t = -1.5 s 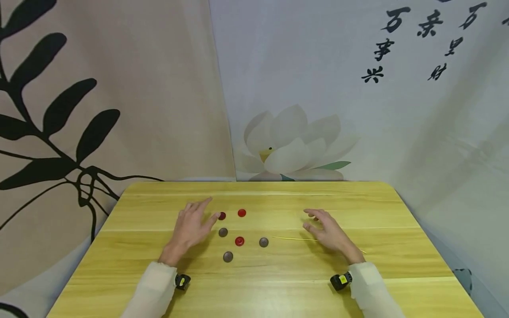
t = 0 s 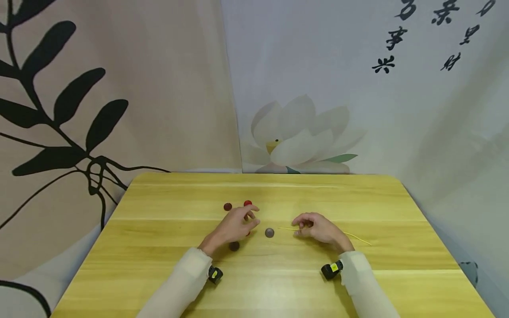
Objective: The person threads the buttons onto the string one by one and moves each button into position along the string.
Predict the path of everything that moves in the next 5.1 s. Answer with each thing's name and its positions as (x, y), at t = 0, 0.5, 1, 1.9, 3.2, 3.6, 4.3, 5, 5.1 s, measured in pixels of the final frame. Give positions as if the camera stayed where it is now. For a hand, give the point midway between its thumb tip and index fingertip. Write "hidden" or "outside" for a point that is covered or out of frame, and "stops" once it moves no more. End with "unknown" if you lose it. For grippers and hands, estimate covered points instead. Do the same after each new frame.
gray-brown button: (270, 232) (270, 232) (270, 232) (269, 234) (269, 231) (268, 230) (269, 224) (268, 216) (267, 215)
left hand: (255, 216) (262, 220) (265, 226) (265, 233) (262, 230) (262, 229) (262, 224) (261, 217) (260, 215)
right hand: (289, 230) (285, 229) (285, 229) (284, 230) (289, 225) (288, 222) (287, 218) (287, 213) (287, 213)

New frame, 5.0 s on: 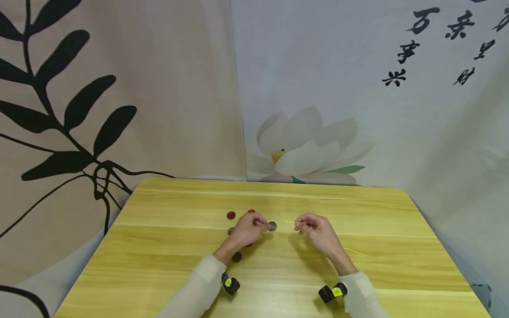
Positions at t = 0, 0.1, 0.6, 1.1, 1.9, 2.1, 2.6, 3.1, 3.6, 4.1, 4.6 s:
thin yellow string: (350, 250) (350, 250) (342, 250) (340, 249) (338, 249) (338, 249) (335, 249) (331, 248) stops
right hand: (292, 224) (292, 223) (284, 225) (283, 225) (283, 226) (282, 226) (279, 225) (275, 224) (272, 224) stops

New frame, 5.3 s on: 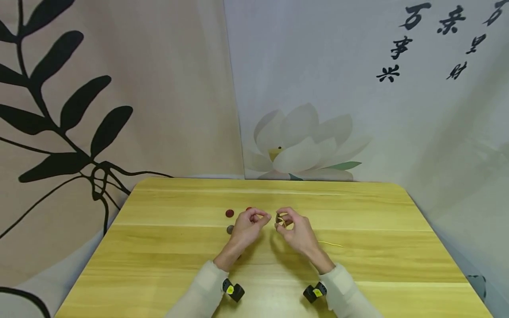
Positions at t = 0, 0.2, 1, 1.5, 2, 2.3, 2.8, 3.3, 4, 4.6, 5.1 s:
gray-brown button: (278, 218) (278, 220) (276, 220) (275, 221) (276, 222) (276, 224) (279, 224) (280, 226) (288, 227) (291, 228) (294, 228)
thin yellow string: (326, 243) (326, 244) (325, 243) (323, 243) (324, 242) (324, 243) (326, 244) (327, 243) (279, 222) stops
right hand: (272, 220) (271, 219) (269, 221) (267, 222) (269, 224) (271, 224) (274, 224) (275, 225) (281, 228) (285, 229) (288, 229)

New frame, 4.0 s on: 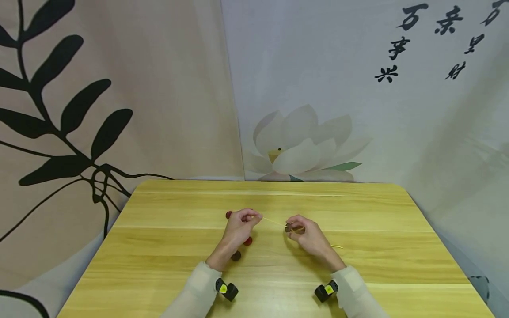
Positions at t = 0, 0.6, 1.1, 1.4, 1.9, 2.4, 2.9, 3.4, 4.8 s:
gray-brown button: (288, 228) (291, 229) (294, 229) (296, 230) (301, 230) (305, 232) (303, 232) (302, 233) hidden
thin yellow string: (278, 223) (280, 224) (280, 224) (281, 224) (285, 225) (288, 226) (288, 227) (287, 227) (324, 240)
right hand: (281, 229) (285, 230) (288, 230) (290, 230) (295, 231) (299, 231) (297, 233) (296, 233) (272, 219)

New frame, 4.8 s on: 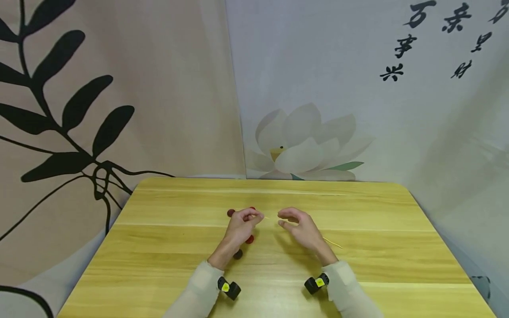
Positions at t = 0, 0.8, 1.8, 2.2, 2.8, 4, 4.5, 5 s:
thin yellow string: (326, 239) (324, 239) (323, 238) (318, 236) stops
left hand: (258, 215) (259, 217) (254, 215) (245, 222) (246, 237) (247, 242) stops
right hand: (274, 218) (269, 219) (269, 219) (265, 223) (264, 229) stops

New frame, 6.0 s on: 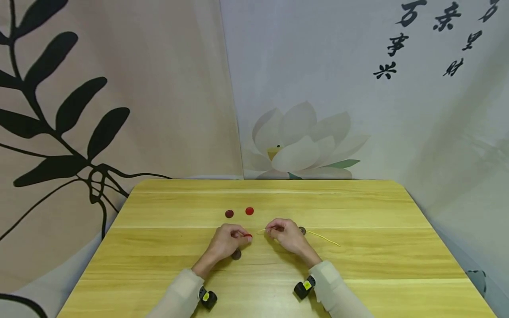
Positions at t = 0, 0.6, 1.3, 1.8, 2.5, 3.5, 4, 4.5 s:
red button: (247, 236) (250, 232) (252, 226) (253, 224) (255, 222) (261, 221) stops
left hand: (246, 238) (248, 234) (247, 224) (249, 221) (251, 219) (256, 218) stops
right hand: (262, 230) (263, 229) (265, 226) (269, 222) (271, 221) (268, 224) stops

